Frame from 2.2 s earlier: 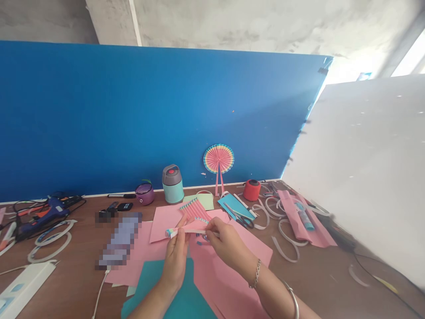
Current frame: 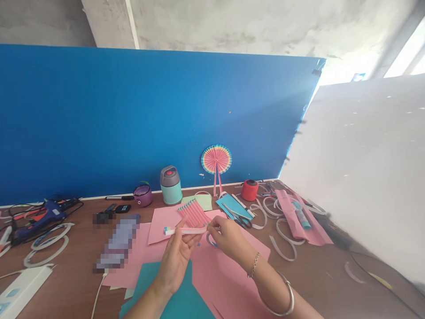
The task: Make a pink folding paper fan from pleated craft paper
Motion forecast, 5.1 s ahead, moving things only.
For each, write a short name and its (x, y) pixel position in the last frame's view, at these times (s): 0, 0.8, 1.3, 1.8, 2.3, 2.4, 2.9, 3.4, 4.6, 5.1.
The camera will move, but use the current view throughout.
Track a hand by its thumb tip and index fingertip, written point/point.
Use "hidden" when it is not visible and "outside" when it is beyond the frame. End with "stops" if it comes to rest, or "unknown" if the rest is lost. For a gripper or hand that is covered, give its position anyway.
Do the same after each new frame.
pleated pink paper with blue edges: (185, 231) (176, 233) (174, 235) (174, 235) (174, 236) (173, 238) (172, 247) (178, 233) stops
thin white tape roll: (214, 238) (208, 239) (209, 238) (209, 236) (210, 236) (208, 239) (213, 235) (231, 202) (234, 208) (236, 209)
left hand: (178, 226)/(186, 213) (190, 231)/(195, 224) (189, 230)/(197, 224) (187, 229)/(193, 221) (190, 231)/(198, 225) (189, 233)/(197, 226) (188, 236)/(195, 226) (191, 231)/(199, 233) stops
right hand: (212, 228)/(212, 234) (205, 233)/(203, 240) (206, 231)/(208, 238) (209, 231)/(205, 237) (211, 232)/(207, 237) (210, 231)/(207, 235) (208, 229)/(204, 234) (231, 207)/(224, 196) (229, 213)/(224, 198) (228, 215)/(228, 201)

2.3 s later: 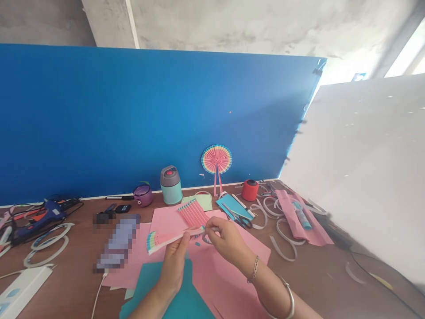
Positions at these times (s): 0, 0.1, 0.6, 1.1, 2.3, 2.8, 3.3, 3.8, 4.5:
pleated pink paper with blue edges: (174, 237) (174, 238) (172, 247) (178, 233) (181, 232) (181, 232) (187, 234) (192, 237) (196, 243)
thin white tape roll: (211, 237) (209, 240) (214, 235) (231, 202) (235, 208) (236, 209) (235, 213) stops
left hand: (190, 231)/(198, 225) (189, 233)/(197, 226) (188, 236)/(195, 226) (191, 231)/(199, 233) (193, 232)/(201, 235) (192, 231)/(199, 234) (199, 235)/(205, 242) (181, 225)/(186, 227) (178, 225)/(182, 229)
right hand: (211, 232)/(207, 237) (210, 232)/(208, 236) (208, 229)/(204, 234) (232, 207)/(224, 196) (230, 214)/(225, 198) (229, 215)/(229, 201) (203, 225)/(204, 241) (206, 252)/(209, 257) (220, 265)/(214, 265)

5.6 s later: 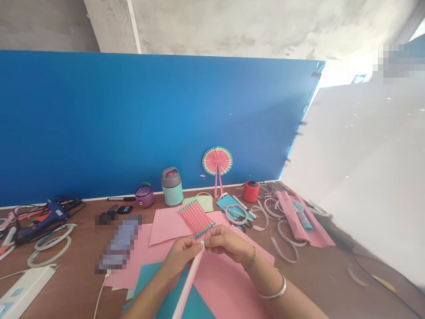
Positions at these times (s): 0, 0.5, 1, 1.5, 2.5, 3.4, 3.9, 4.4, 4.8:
pleated pink paper with blue edges: (190, 277) (189, 227) (178, 230) (179, 230) (182, 228) stops
left hand: (204, 242)/(197, 255) (190, 242)/(193, 242) (191, 239)/(193, 239) (191, 238)/(194, 239) (193, 240)/(195, 242) (192, 238)/(194, 242) (192, 239)/(193, 242) (191, 240)/(192, 246) (190, 241)/(191, 248)
right hand: (205, 244)/(207, 248) (209, 222)/(208, 228) (198, 235)/(195, 239) (198, 236)/(194, 239) (201, 238)/(193, 240) (197, 235)/(194, 239) (198, 237)/(194, 240) (198, 238)/(193, 241) (199, 240)/(190, 242)

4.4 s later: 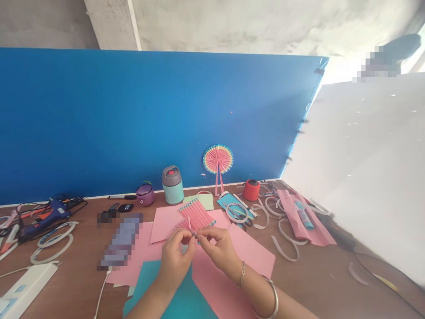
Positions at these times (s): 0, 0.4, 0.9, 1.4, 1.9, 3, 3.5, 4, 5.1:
pleated pink paper with blue edges: (181, 227) (182, 227) (182, 227) (181, 227) (182, 227) (192, 218) (221, 194) hidden (187, 218)
white tape backing strip: (189, 223) (191, 222) (192, 221) (189, 225) (191, 223) (186, 222) (147, 213) (195, 229) hidden
left hand: (191, 238)/(193, 244) (190, 239)/(191, 246) (191, 240)/(192, 245) (189, 240)/(191, 246) (191, 239)/(195, 246) (175, 229)/(177, 234) (144, 218)/(145, 221) (197, 236)/(194, 224) (185, 224)/(187, 219)
right hand: (199, 237)/(193, 239) (199, 239)/(191, 240) (198, 238)/(192, 241) (198, 238)/(191, 241) (198, 239)/(193, 242) (218, 212)/(216, 217) (238, 202)/(241, 202) unknown

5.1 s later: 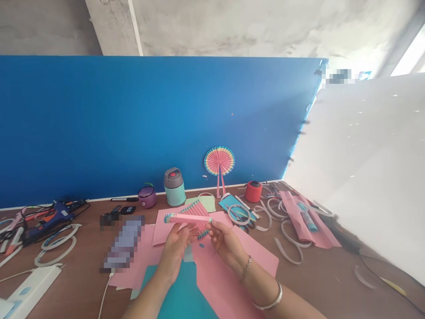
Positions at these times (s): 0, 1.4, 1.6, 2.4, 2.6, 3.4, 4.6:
pleated pink paper with blue edges: (189, 220) (179, 233) (180, 233) (195, 247) (196, 248) stops
pleated pink paper with blue edges: (197, 212) (193, 216) (193, 215) (212, 232) (214, 227) (219, 243) (213, 251)
left hand: (187, 226)/(189, 221) (169, 223)/(172, 221) (170, 224)/(173, 222) (187, 228)/(190, 230) stops
right hand: (212, 222)/(212, 223) (191, 223)/(200, 211) (197, 222)/(197, 214) (212, 229)/(214, 224) (216, 219)/(216, 222) (211, 227)/(211, 237) (200, 236)/(198, 237)

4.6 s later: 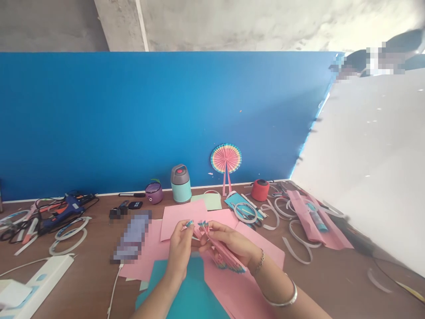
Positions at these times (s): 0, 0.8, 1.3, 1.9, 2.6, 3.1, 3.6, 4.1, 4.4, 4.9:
pleated pink paper with blue edges: (206, 243) (208, 241) (218, 232) (209, 234) (214, 247) (214, 247) (214, 246) (215, 245) (217, 245) (221, 247)
pleated pink paper with blue edges: (222, 247) (238, 253) (254, 245) (235, 231) (232, 241) (232, 242) (232, 241) (234, 240) stops
left hand: (197, 223)/(196, 227) (196, 220)/(197, 225) (201, 208)/(202, 211) (201, 206)/(200, 208) (207, 211)/(206, 215) (207, 212)/(205, 216) (208, 213)/(206, 215) (212, 212)/(209, 215) (213, 213)/(211, 214) (212, 214)/(210, 210)
right hand: (208, 232)/(206, 233) (224, 232)/(220, 235) (248, 230)/(242, 232) (219, 211)/(217, 208) (213, 217)/(206, 216) (212, 218)/(206, 215) (212, 219)/(207, 217) (213, 220)/(207, 221) stops

